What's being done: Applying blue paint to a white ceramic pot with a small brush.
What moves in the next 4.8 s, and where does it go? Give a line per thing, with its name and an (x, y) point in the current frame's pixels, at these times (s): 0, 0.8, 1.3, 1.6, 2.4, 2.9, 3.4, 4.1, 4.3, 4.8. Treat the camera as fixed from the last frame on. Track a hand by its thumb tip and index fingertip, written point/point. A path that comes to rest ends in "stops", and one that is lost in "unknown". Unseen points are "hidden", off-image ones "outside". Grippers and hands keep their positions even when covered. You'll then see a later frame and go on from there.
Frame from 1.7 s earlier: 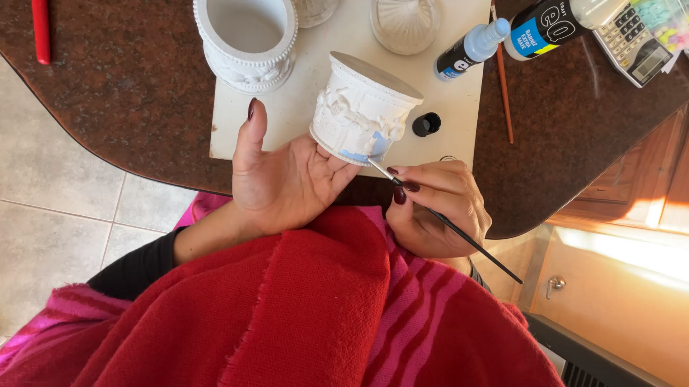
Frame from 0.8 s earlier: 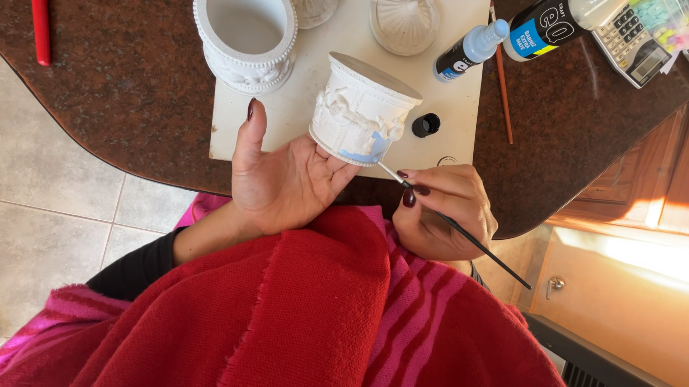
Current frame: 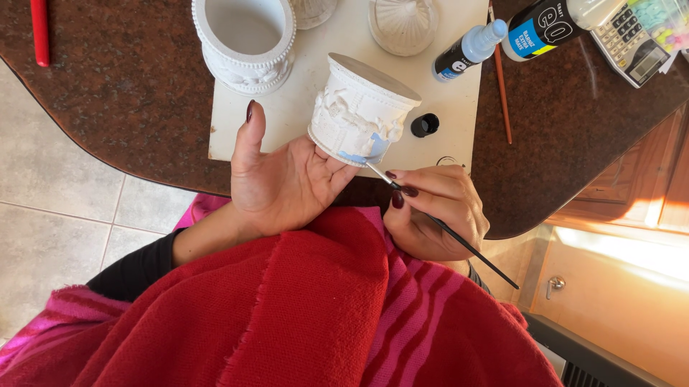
white embossed ceramic pot with blue paint: (361, 111) (360, 110) (359, 109) (359, 110) (366, 100) (354, 134) (334, 124) (340, 137) (331, 131) (310, 115)
small black-handled paintbrush: (441, 224) (447, 222) (444, 227) (457, 226) (446, 96) (417, 97) (570, 116) (485, 99) (543, 118) (447, 225)
left hand: (251, 101)/(356, 105) (250, 101)/(356, 108) (247, 100)/(354, 104) (249, 100)/(349, 96) (270, 138)/(355, 124) (353, 183)/(334, 88) (342, 156)/(304, 97) (353, 185)/(297, 114) (346, 164)/(290, 104) (329, 143)/(289, 96)
right hand: (398, 183)/(413, 191) (402, 180)/(418, 188) (402, 180)/(419, 190) (419, 188)/(432, 191) (378, 142)/(427, 64) (387, 164)/(375, 87) (515, 114)/(495, 104) (456, 100)/(444, 107) (514, 106)/(494, 112) (418, 201)/(423, 195)

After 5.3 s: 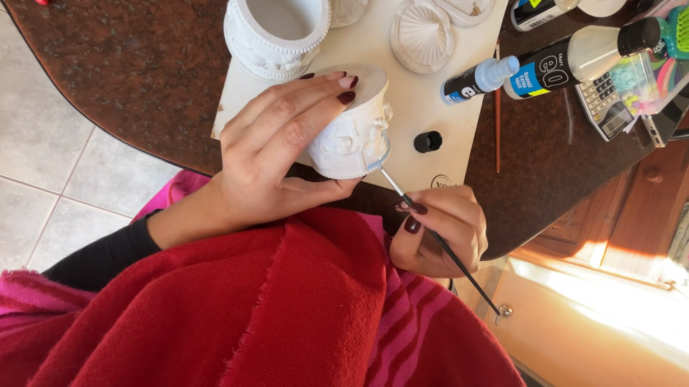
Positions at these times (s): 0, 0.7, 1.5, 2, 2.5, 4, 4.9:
right hand: (412, 209)/(422, 209) (405, 205)/(409, 204) (405, 204)/(410, 203) (406, 207)/(413, 207) (408, 209)/(415, 209) (411, 211)/(416, 208) (413, 210)/(422, 208)

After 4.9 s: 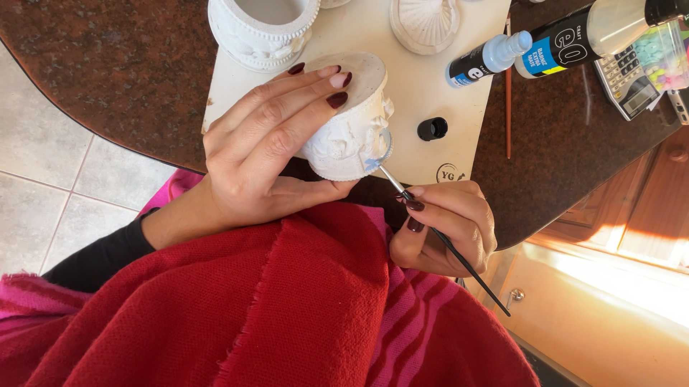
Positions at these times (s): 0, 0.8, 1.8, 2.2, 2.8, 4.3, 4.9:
small black-handled paintbrush: (444, 239) (444, 244) (433, 237) (432, 237) (430, 235) (438, 243) (435, 239)
right hand: (411, 207)/(420, 204) (422, 211)/(427, 211) (409, 198)/(417, 199) (405, 197)/(413, 197) (405, 192)/(410, 194) (410, 202)/(416, 201) (411, 199)/(416, 199)

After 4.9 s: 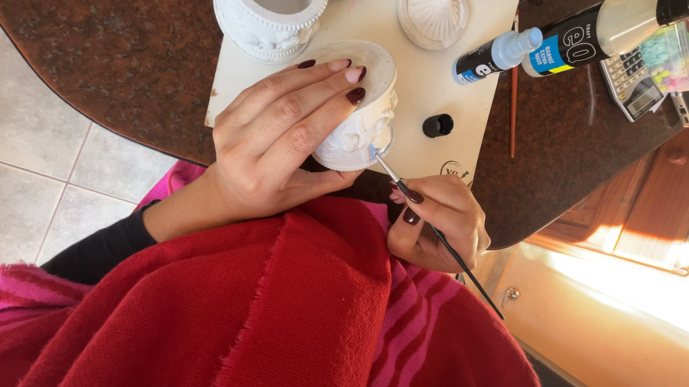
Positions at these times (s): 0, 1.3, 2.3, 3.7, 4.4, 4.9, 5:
white embossed ceramic pot with blue paint: (352, 105) (351, 107) (356, 132) stops
small black-handled paintbrush: (439, 234) (446, 235) (501, 171) (504, 176) stops
left hand: (365, 142)/(350, 96) (363, 132)/(350, 96) (362, 156)/(356, 92) stops
right hand: (416, 194)/(421, 193) (421, 198)/(428, 198) (456, 168)/(453, 165) (451, 175)/(448, 172) (453, 169)/(452, 167) stops

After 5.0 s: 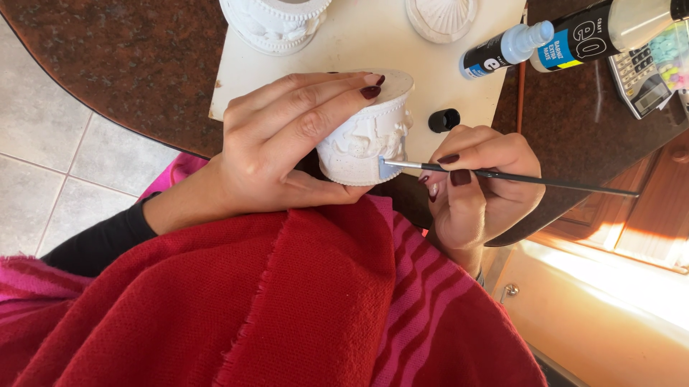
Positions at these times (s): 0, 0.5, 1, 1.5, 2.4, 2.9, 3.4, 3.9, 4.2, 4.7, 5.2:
white embossed ceramic pot with blue paint: (364, 128) (363, 128) (358, 128) (368, 160) (384, 129) (372, 122) stops
small black-handled paintbrush: (510, 177) (511, 184) (523, 228) (464, 156) (533, 250) (482, 298) (474, 294) (474, 291) (476, 294) stops
left hand: (367, 153)/(366, 92) (367, 154)/(362, 94) (366, 156)/(353, 81) (339, 209)/(359, 99) (371, 175)/(355, 101) (352, 202)/(315, 129) (354, 202)/(313, 131) stops
right hand: (461, 166)/(460, 164) (459, 166)/(463, 161) (501, 208)/(506, 196) (387, 192)/(456, 109) (504, 227)/(504, 210) (422, 233)/(468, 256) (415, 237)/(460, 255) (418, 235)/(461, 255) (424, 238)/(465, 257) (424, 238)/(463, 254) (425, 239)/(468, 257)

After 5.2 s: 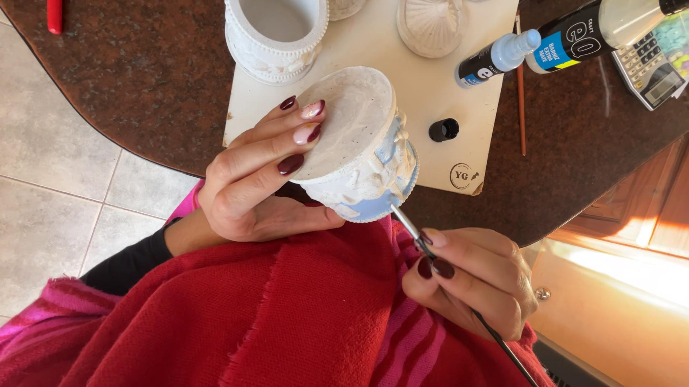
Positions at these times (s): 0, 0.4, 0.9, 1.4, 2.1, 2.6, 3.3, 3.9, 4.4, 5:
white embossed ceramic pot with blue paint: (355, 144) (355, 138) (333, 126) (334, 128) (345, 132) (348, 134) (345, 127) (354, 131) (339, 126) (344, 121)
small black-handled paintbrush: (469, 305) (473, 307) (467, 270) (468, 274) (461, 287) (461, 289) (571, 166) (509, 128) (578, 162) (420, 218)
left hand: (347, 215)/(292, 159) (350, 209)/(297, 158) (340, 195)/(303, 170) (342, 195)/(301, 173) (351, 201)/(305, 154) (354, 192)/(308, 148) (356, 167)/(324, 130) (358, 168)/(354, 123) (346, 164)/(338, 115) (358, 166)/(340, 104)
right hand: (415, 249)/(455, 266) (418, 250)/(453, 264) (430, 211)/(449, 219) (423, 216)/(447, 222) (416, 228)/(438, 237) (419, 229)/(439, 240) (556, 153)/(563, 143) (467, 121)/(474, 127) (559, 149)/(554, 140) (397, 177)/(410, 186)

